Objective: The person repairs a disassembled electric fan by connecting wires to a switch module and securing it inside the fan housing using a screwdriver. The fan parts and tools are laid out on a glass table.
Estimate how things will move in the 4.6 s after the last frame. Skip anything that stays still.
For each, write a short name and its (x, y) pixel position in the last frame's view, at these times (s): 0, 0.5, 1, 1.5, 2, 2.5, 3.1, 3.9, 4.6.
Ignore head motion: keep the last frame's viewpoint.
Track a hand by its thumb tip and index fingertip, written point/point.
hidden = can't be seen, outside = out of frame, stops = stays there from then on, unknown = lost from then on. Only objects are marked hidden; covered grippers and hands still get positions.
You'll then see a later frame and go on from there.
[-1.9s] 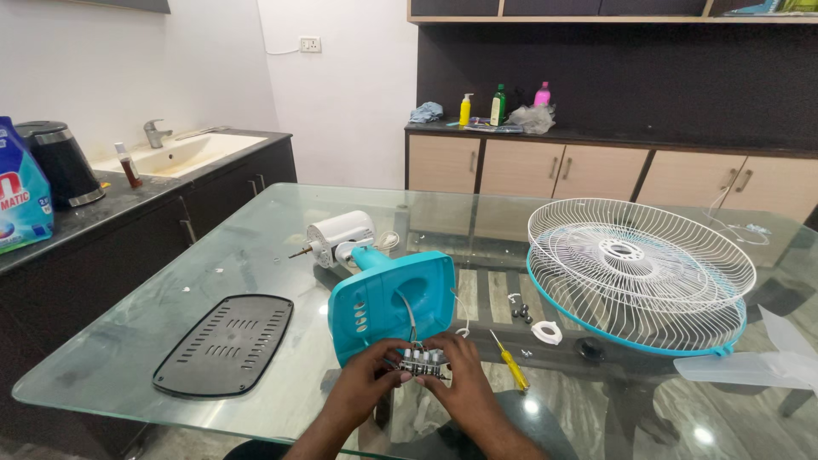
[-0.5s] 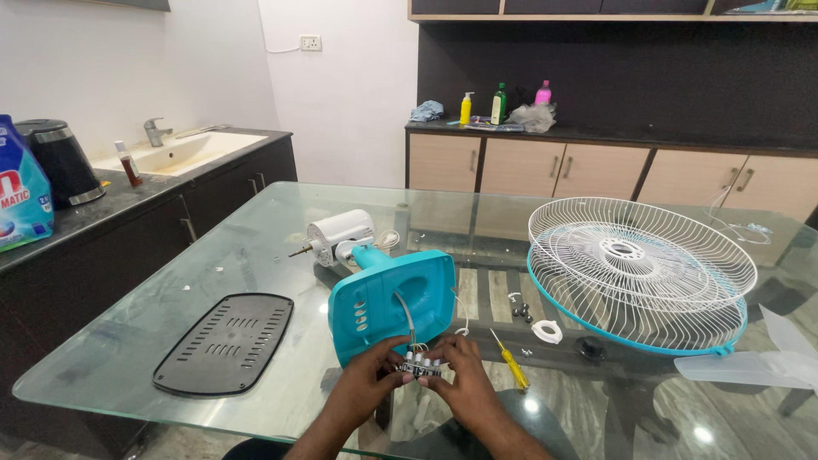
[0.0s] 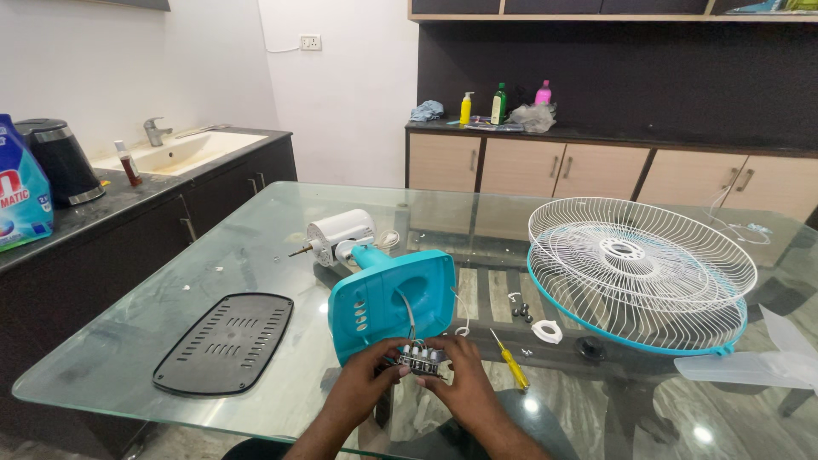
right hand: (418, 383)/(428, 343) (422, 377)/(426, 356) (419, 380)/(424, 351) (421, 369)/(433, 361) (417, 377)/(420, 350) (417, 377)/(421, 355) (417, 379)/(431, 345) (414, 385)/(424, 351) (418, 381)/(423, 357)

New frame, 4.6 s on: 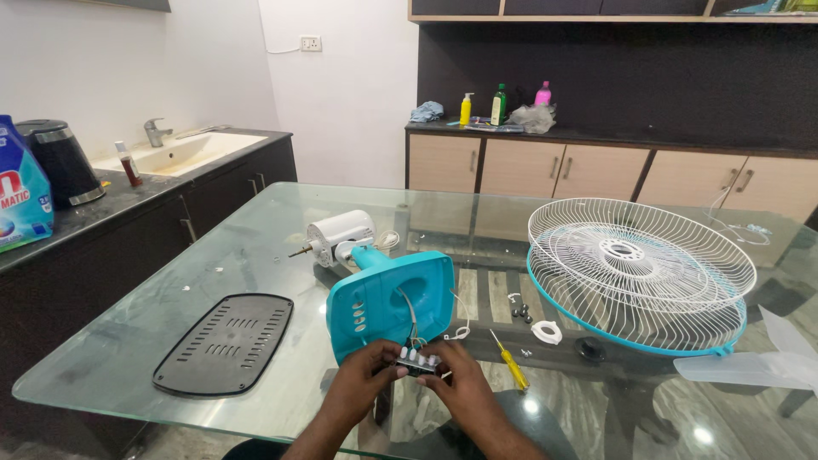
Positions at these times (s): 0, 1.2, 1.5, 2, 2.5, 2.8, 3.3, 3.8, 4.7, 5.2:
left hand: (402, 371)/(404, 356) (409, 372)/(401, 348) (413, 378)/(408, 341) (416, 383)/(411, 345) (414, 380)/(411, 350) (415, 386)/(412, 351) (410, 381)/(401, 358) stops
right hand: (417, 381)/(423, 357) (422, 372)/(430, 346) (420, 379)/(429, 356) (414, 383)/(432, 362) (416, 380)/(429, 349) (422, 370)/(432, 348) (430, 357)/(433, 352) (434, 358)/(439, 365) stops

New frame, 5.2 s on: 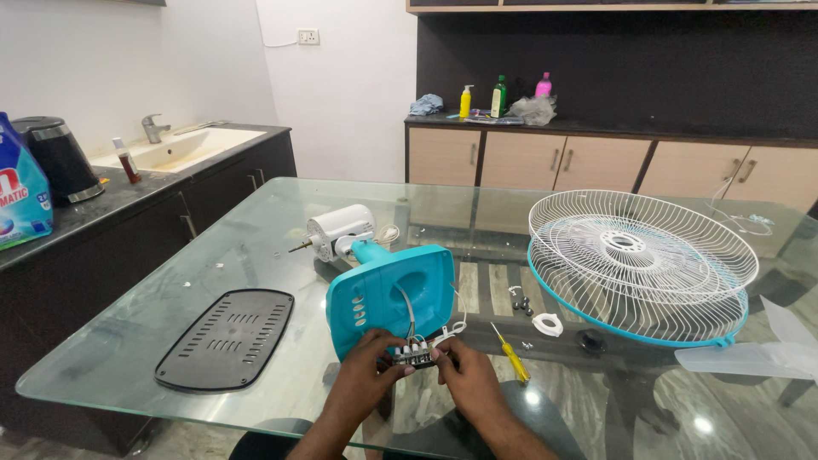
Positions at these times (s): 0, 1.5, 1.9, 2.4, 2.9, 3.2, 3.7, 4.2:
black switch module with white buttons: (414, 355) (412, 356) (407, 345) (409, 353) (405, 347) (402, 344) (406, 348) (398, 341)
left hand: (413, 372)/(405, 346) (414, 374)/(410, 344) (408, 350)/(399, 336) (417, 369)/(407, 342) (411, 361)/(402, 333) (410, 357)/(397, 334) (412, 364)/(399, 337) (408, 355)/(391, 329)
right hand: (433, 353)/(436, 358) (433, 353)/(433, 356) (429, 355)/(430, 353) (423, 361)/(428, 356) (430, 352)/(428, 351) (437, 346)/(435, 348) (413, 372)/(417, 362) (407, 381)/(410, 362)

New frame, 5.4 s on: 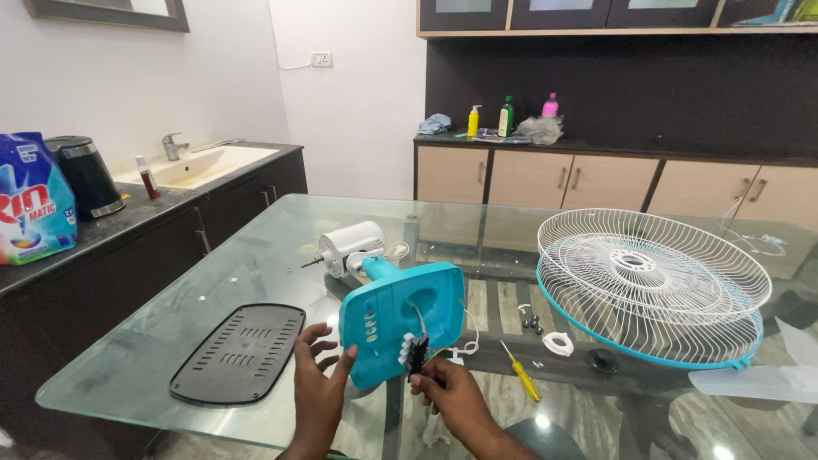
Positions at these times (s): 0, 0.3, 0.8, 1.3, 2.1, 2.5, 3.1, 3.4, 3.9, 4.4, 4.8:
black switch module with white buttons: (414, 354) (420, 348) (411, 345) (399, 343) (395, 339) stops
left hand: (352, 350)/(327, 331) (370, 345)/(370, 332) (385, 356)/(379, 333) (389, 352)/(383, 338) (400, 355)/(384, 340) (397, 353)/(377, 331) (397, 348)/(385, 340) (396, 347)/(386, 339) (397, 347)/(388, 332) stops
right hand: (414, 379)/(416, 383) (421, 374)/(420, 376) (413, 368)/(416, 363) (402, 364)/(406, 365) (400, 364)/(405, 367) (400, 363)/(405, 368) (402, 363)/(402, 373) (402, 363)/(402, 372) (400, 365)/(401, 378) (402, 370)/(403, 373) (402, 372)/(401, 376)

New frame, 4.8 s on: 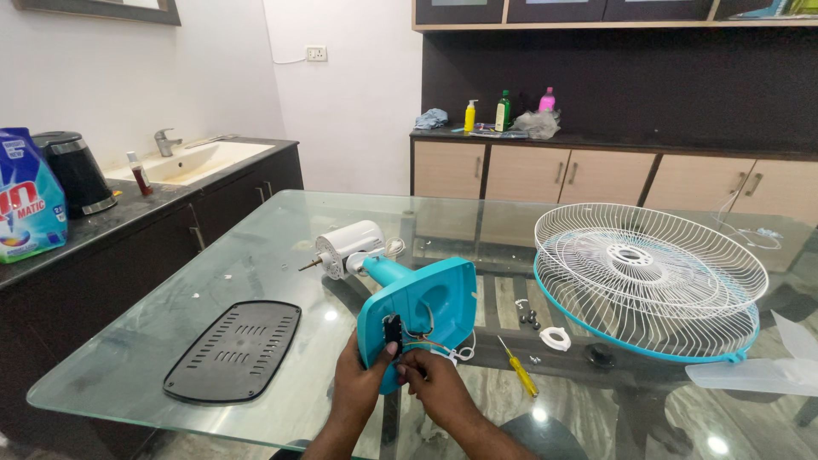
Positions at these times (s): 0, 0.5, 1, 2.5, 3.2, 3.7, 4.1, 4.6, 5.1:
right hand: (399, 369)/(398, 372) (401, 366)/(396, 370) (397, 372)/(396, 372) (542, 355)/(544, 349) (537, 364)/(538, 360) (544, 361)/(542, 354) (540, 366)/(539, 357) (539, 363)/(543, 358) (547, 355)/(548, 349)

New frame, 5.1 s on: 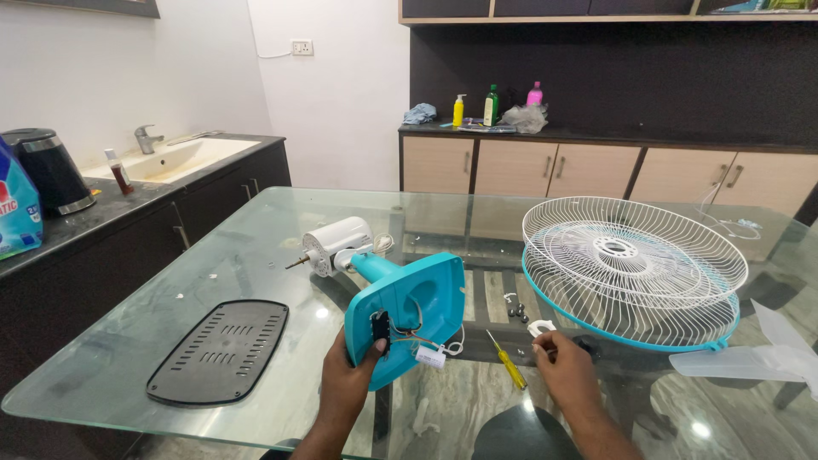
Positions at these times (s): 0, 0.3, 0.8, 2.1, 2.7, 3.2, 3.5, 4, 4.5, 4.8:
small silver screw: (534, 342) (528, 339) (516, 338) (389, 358) (389, 360) (387, 359) hidden hidden hidden hidden
right hand: (535, 349)/(537, 344) (531, 350)/(532, 342) (518, 351)/(516, 343) (391, 367)/(391, 363) stops

